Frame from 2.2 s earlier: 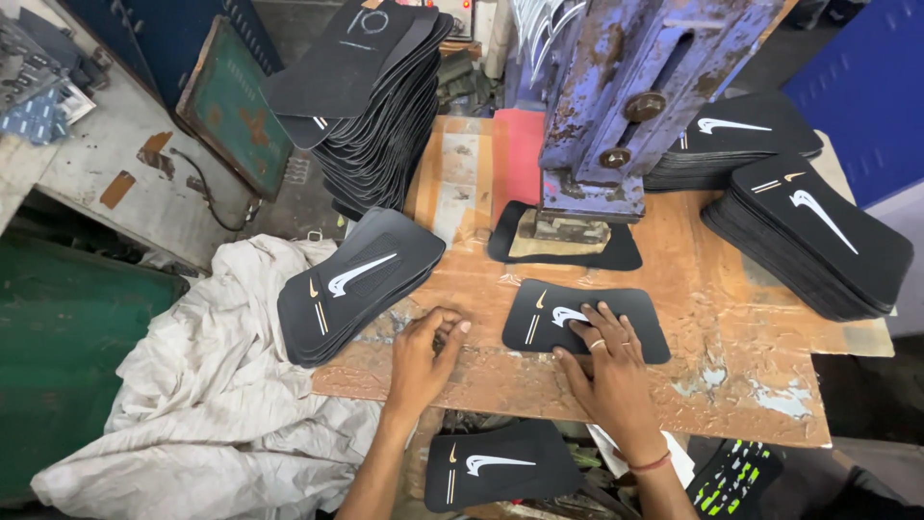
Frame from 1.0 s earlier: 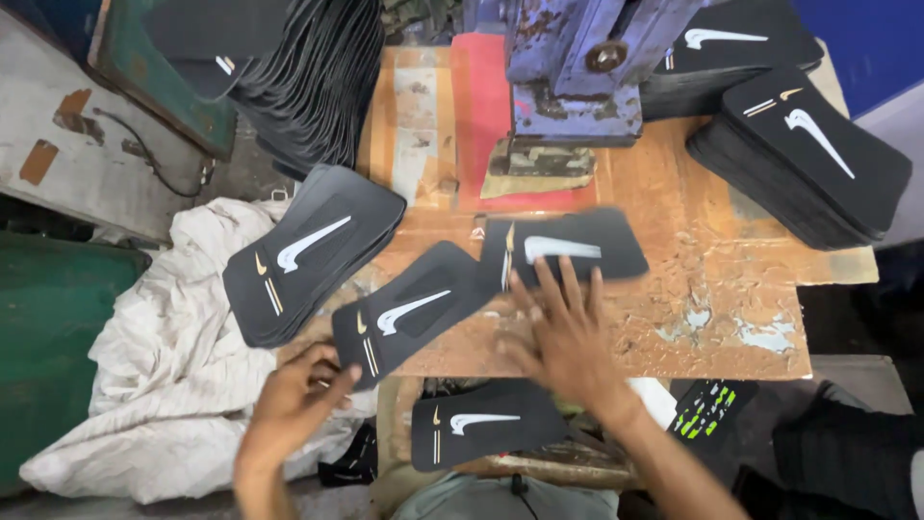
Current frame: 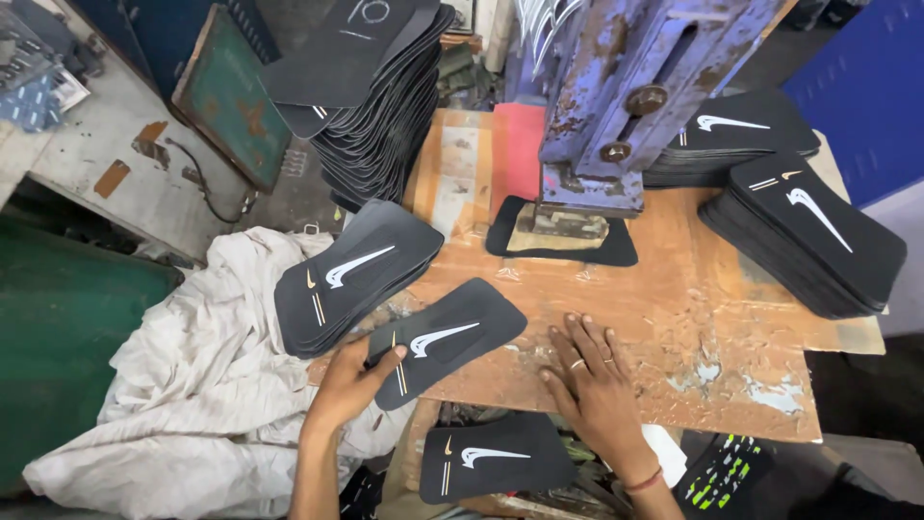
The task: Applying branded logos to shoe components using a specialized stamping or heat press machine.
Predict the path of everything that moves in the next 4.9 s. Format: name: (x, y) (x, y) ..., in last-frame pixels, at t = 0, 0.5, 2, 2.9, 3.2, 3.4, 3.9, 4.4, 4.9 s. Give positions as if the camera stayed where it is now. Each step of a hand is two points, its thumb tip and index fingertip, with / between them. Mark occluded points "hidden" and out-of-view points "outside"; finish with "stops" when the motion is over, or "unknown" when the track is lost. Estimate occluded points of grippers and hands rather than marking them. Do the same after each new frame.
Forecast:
black shoe upper with white logo: (442, 341) (351, 275) (360, 274) (360, 274) (360, 274) (360, 274) (360, 274) hidden hidden
black shoe upper with white logo: (562, 235) (562, 235) (562, 235) (440, 347) (443, 348) (442, 333) (445, 334) (336, 269) (346, 264)
black shoe upper with white logo: (819, 222) (819, 222) (583, 322) (557, 236) stops
black shoe upper with white logo: hidden hidden (798, 227) (798, 227) (798, 227) (798, 227) (811, 221) (823, 216) (597, 324)
left hand: (402, 350)/(406, 342) (302, 278)/(288, 249) (492, 265)/(470, 235) (395, 359)/(392, 359) (392, 353)/(389, 363) (387, 346)/(383, 361) (380, 334)/(386, 361) (301, 299)/(282, 274) (447, 324)/(447, 298)
right hand: (546, 376)/(556, 330) (693, 287)/(749, 253) (567, 351)/(579, 332) (494, 305)/(512, 248) (497, 309)/(513, 257) (522, 351)/(531, 299) (542, 371)/(551, 332) (782, 256)/(871, 215) (562, 354)/(583, 320)

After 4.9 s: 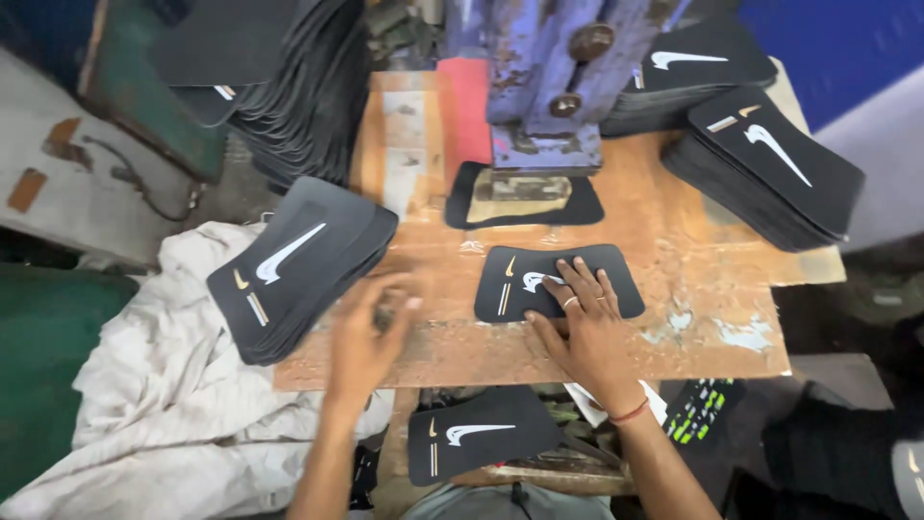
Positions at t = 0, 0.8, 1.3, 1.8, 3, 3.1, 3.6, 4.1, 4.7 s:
black shoe upper with white logo: (524, 199) (524, 199) (463, 259) (419, 316) (303, 255) (304, 253) (297, 268) stops
black shoe upper with white logo: (559, 283) (553, 283) (560, 288) (520, 191) (519, 196) (519, 196) (519, 196) (519, 196) (529, 189)
black shoe upper with white logo: (777, 156) (777, 156) (777, 156) (777, 156) (777, 156) (769, 152) (562, 286) (555, 276) (550, 277)
left hand: (410, 305)/(406, 278) (451, 241)/(419, 203) (403, 301)/(395, 300) (369, 333)/(374, 330) (336, 292)/(290, 207) (333, 290)/(290, 210) (359, 282)/(299, 210) (441, 294)/(430, 262) (460, 194)/(449, 204)
right hand: (531, 317)/(548, 280) (529, 318)/(543, 281) (505, 384)/(515, 319) (457, 274)/(471, 213) (628, 263)/(635, 228) (710, 196)/(774, 153) (547, 323)/(561, 299) (539, 309)/(550, 287) (535, 311)/(546, 289)

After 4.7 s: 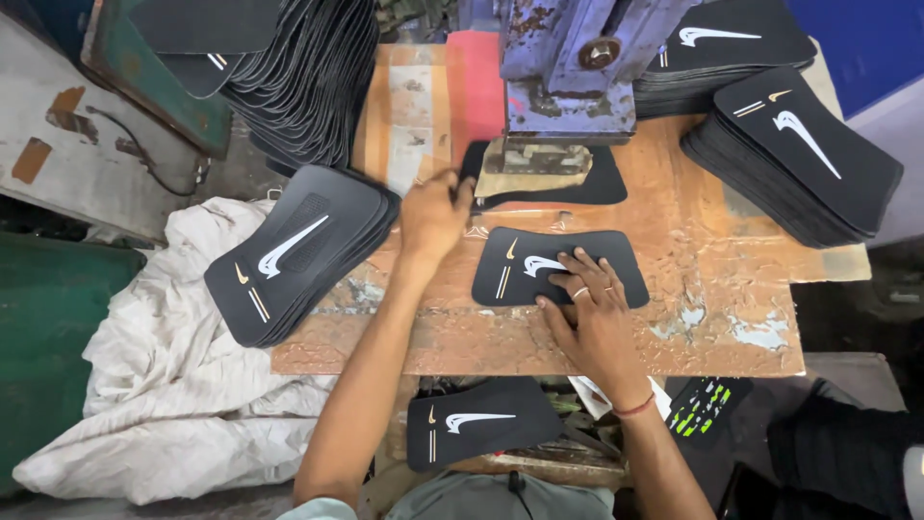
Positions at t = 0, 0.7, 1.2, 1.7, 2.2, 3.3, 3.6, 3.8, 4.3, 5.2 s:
black shoe upper with white logo: (543, 176) (442, 288) (449, 286) (444, 299) (459, 312) (452, 308) (390, 333) (390, 340) (394, 345) (294, 251)
black shoe upper with white logo: (559, 269) (616, 309) (616, 309) (616, 309) (621, 317) (617, 303) (589, 275) (548, 190) (529, 186) (529, 189)
left hand: (470, 178)/(459, 188) (378, 315)/(375, 313) (387, 307)/(389, 291) (389, 322)/(389, 299) (518, 227)/(483, 173) (547, 298)/(515, 234) (430, 361)/(425, 304) (429, 351)/(412, 287) (410, 342)/(390, 310) (423, 297)/(416, 302)
right hand: (542, 303)/(555, 281) (779, 400)/(775, 405) (655, 396)/(666, 405) (654, 399)/(663, 394) (607, 335)/(627, 296) (598, 323)/(614, 290) (521, 360)/(542, 289) (482, 256)/(499, 194) (464, 271)/(476, 213) (540, 340)/(544, 304)

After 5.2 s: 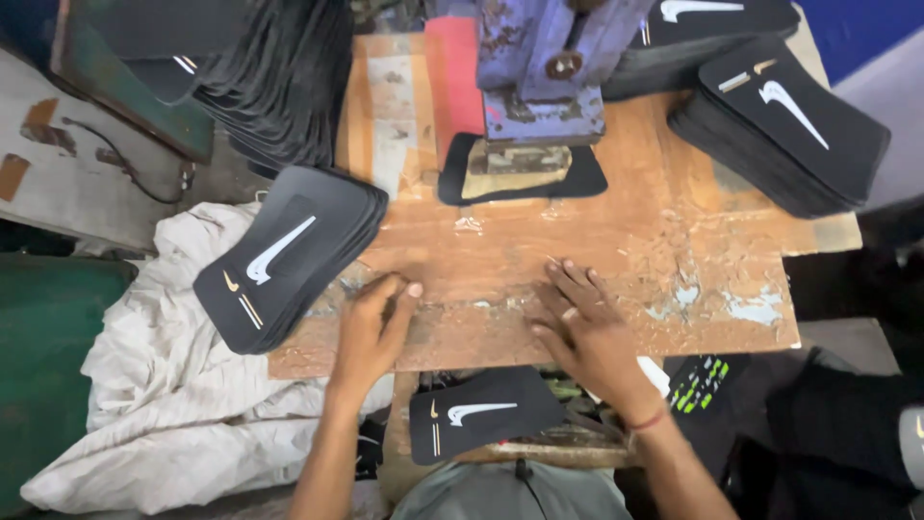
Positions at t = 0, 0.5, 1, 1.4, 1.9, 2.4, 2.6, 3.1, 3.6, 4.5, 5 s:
black shoe upper with white logo: (523, 172) (523, 172) (523, 172) (523, 172) (521, 168) (417, 272) (395, 310) (404, 303) (395, 308) (288, 244) (288, 244)
black shoe upper with white logo: (794, 117) (661, 225) (552, 279) (554, 278) (556, 275) (561, 267) (533, 182) (511, 169) (504, 172) stops
black shoe upper with white logo: hidden (786, 121) (786, 121) (786, 121) (786, 121) (786, 121) (786, 121) (786, 121) (786, 121) (704, 163) (567, 266)
left hand: (417, 290)/(410, 296) (430, 295)/(421, 292) (433, 294)/(420, 300) (434, 294)/(421, 299) (446, 196)/(425, 168) (360, 327)/(358, 330) (355, 343)/(351, 324) (363, 329)/(364, 319) (357, 336)/(354, 326) (544, 488)/(556, 414) (472, 303)/(481, 296)
right hand: (539, 327)/(541, 290) (679, 248)/(669, 224) (530, 315)/(546, 279) (532, 313)/(547, 277) (532, 312)/(549, 274) (497, 369)/(512, 294) (477, 264)/(489, 199) (473, 273)/(476, 215) (517, 331)/(520, 281) (715, 191)/(711, 173) (549, 304)/(570, 273)

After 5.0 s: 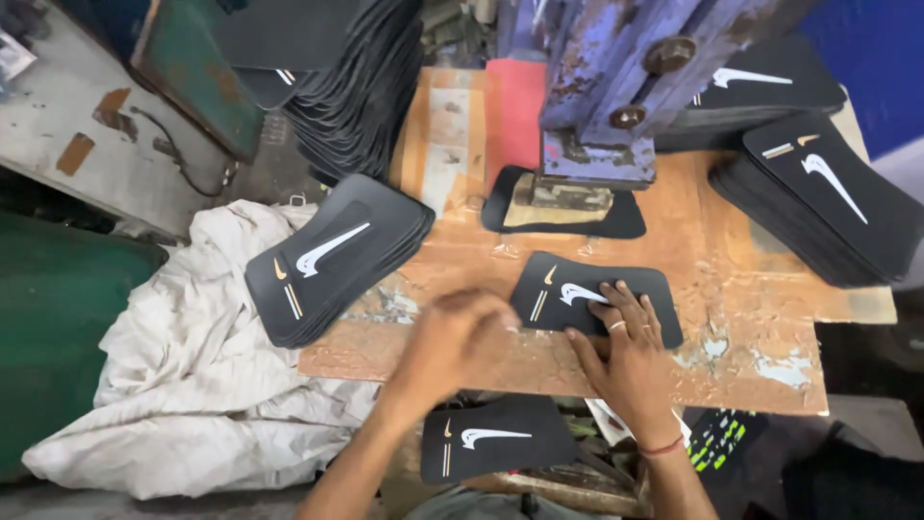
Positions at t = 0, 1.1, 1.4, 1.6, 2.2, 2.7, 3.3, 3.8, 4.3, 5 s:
black shoe upper with white logo: (563, 207) (548, 227) (428, 316) (433, 314) (434, 313) (326, 245) stops
black shoe upper with white logo: (595, 299) (598, 302) (587, 238) (560, 204) (553, 207) (553, 207) (553, 207) (553, 207) (553, 207) (452, 299)
black shoe upper with white logo: (834, 189) (834, 189) (834, 189) (834, 189) (834, 189) (834, 189) (730, 214) (589, 299) (590, 298) (601, 290)
left hand: (501, 324)/(510, 318) (483, 229)/(471, 225) (373, 360)/(369, 327) (390, 333)/(392, 331) (390, 334)/(391, 337) (281, 270)/(268, 249) (452, 313)/(448, 287) (462, 304)/(456, 286) (465, 273)/(443, 237) (386, 345)/(379, 346)
right hand: (571, 334)/(594, 306) (519, 380)/(547, 317) (515, 320)/(538, 251) (488, 276)/(507, 216) (540, 358)/(550, 309) (546, 357)/(557, 315) (730, 238)/(728, 217) (556, 328)/(572, 301) (554, 330)/(571, 302) (522, 378)/(544, 311)

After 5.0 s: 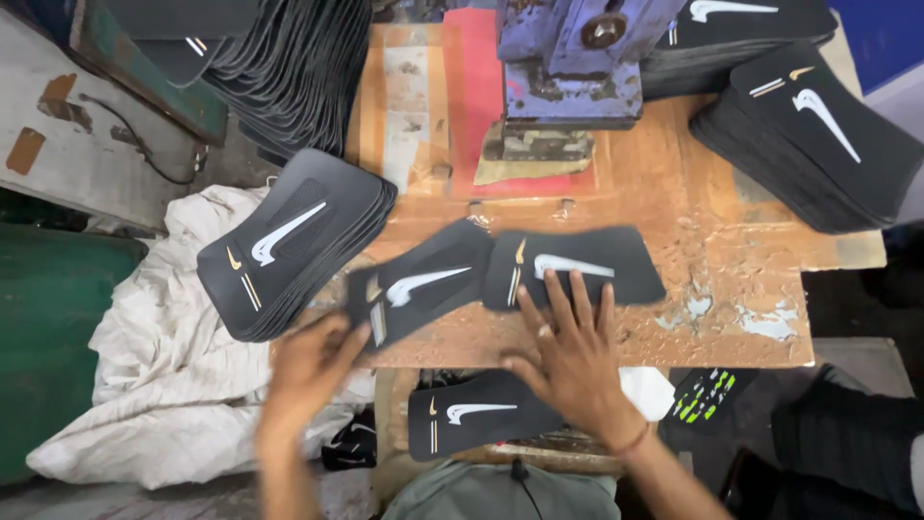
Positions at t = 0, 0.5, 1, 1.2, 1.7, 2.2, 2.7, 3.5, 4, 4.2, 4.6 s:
black shoe upper with white logo: (426, 285) (417, 304) (419, 303) (397, 298) (281, 243) stops
black shoe upper with white logo: (573, 269) (525, 178) (523, 182) (523, 182) (523, 182) (523, 182) (523, 182) (541, 179) (410, 309) (414, 312) (408, 302)
black shoe upper with white logo: (827, 127) (827, 127) (827, 127) (827, 127) (827, 127) (588, 273) (556, 269) (562, 271) (532, 177) (528, 178) (521, 167)
left hand: (364, 336)/(357, 337) (369, 330)/(375, 325) (369, 329)/(373, 323) (343, 325)/(342, 315) (220, 292)/(157, 268) (434, 290)/(429, 270) (430, 288)/(423, 268) (465, 186)/(456, 194) (367, 324)/(364, 330) (371, 328)/(372, 330) (371, 317)/(372, 314)
right hand: (503, 362)/(522, 291) (457, 259)/(474, 201) (522, 338)/(532, 287) (524, 332)/(532, 288) (633, 280)/(654, 240) (592, 316)/(593, 287) (546, 306)/(559, 291) (511, 334)/(526, 286) (466, 262)/(480, 194) (458, 264)/(473, 203) (509, 320)/(516, 266)

